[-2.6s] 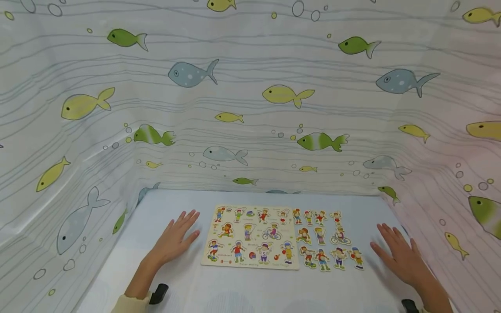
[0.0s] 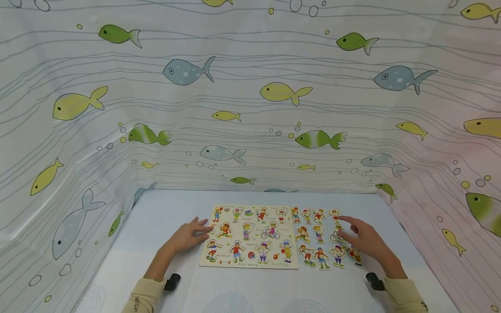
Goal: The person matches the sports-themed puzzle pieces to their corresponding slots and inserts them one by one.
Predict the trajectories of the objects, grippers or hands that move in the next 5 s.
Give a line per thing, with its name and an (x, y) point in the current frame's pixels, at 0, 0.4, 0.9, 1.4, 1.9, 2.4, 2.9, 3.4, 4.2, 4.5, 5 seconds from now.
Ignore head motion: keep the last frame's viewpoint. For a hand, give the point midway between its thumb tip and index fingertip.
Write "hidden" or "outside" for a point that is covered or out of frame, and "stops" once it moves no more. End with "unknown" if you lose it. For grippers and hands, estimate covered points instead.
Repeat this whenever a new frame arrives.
basketball player puzzle piece: (295, 215) (295, 215) (295, 215) (295, 215) (295, 215) (296, 214) (296, 214) (295, 211) (277, 212) (268, 213) (255, 214)
right hand: (334, 228) (322, 222) (311, 218) (300, 217) (292, 216) (291, 216) (290, 216) (290, 212) (271, 213) (262, 214) (249, 215)

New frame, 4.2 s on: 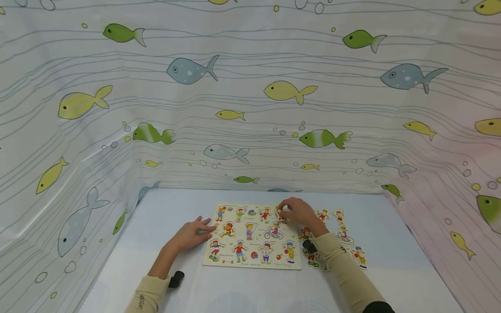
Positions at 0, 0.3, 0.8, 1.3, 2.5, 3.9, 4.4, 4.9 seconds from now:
basketball player puzzle piece: (280, 212) (272, 213) (258, 214) (239, 215) (222, 212) stops
right hand: (275, 213) (265, 214) (252, 215) (232, 216) (217, 212) (215, 214) (221, 213) (228, 211)

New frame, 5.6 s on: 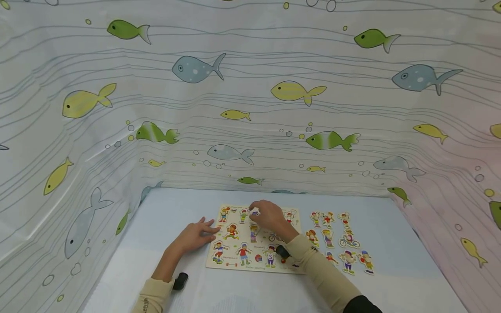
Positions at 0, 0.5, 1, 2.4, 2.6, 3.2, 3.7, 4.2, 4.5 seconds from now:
right hand: (245, 215) (255, 217) (267, 219) (298, 220) (302, 219) (309, 219) stops

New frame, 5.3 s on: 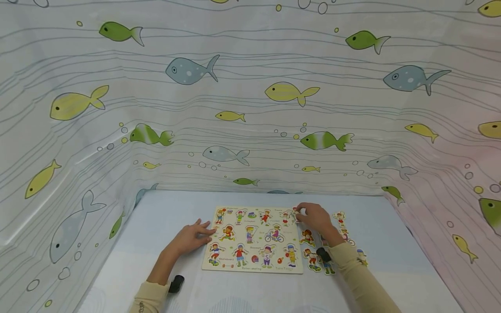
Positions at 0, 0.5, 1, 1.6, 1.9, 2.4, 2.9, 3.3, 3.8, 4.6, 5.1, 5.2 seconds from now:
green-clothed child puzzle piece: (296, 215) (284, 213) (275, 212) (263, 214) (257, 214) (250, 215) (244, 215) (241, 217) stops
right hand: (292, 215) (279, 215) (268, 213) (257, 213) (251, 214) (245, 215) (238, 215) (236, 217) stops

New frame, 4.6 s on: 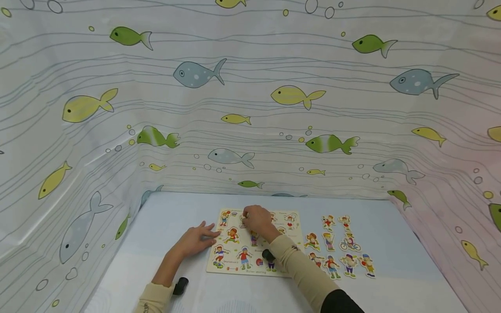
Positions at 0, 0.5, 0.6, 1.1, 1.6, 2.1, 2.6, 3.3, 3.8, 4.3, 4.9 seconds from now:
right hand: (238, 220) (238, 221) (238, 220) (248, 217) (263, 215) (281, 216) (295, 217) (318, 220) stops

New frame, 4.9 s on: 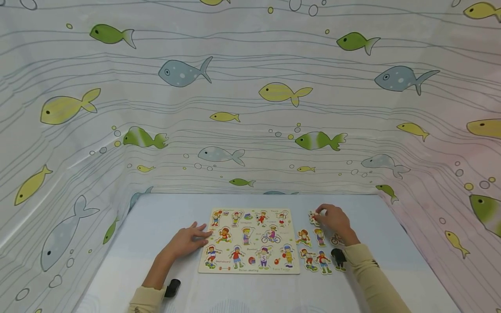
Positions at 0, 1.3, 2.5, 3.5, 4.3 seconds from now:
red soccer player puzzle piece: (315, 217) (292, 215) (273, 215) (262, 219) (261, 219)
right hand: (313, 216) (289, 213) (268, 212) (257, 216) (257, 218)

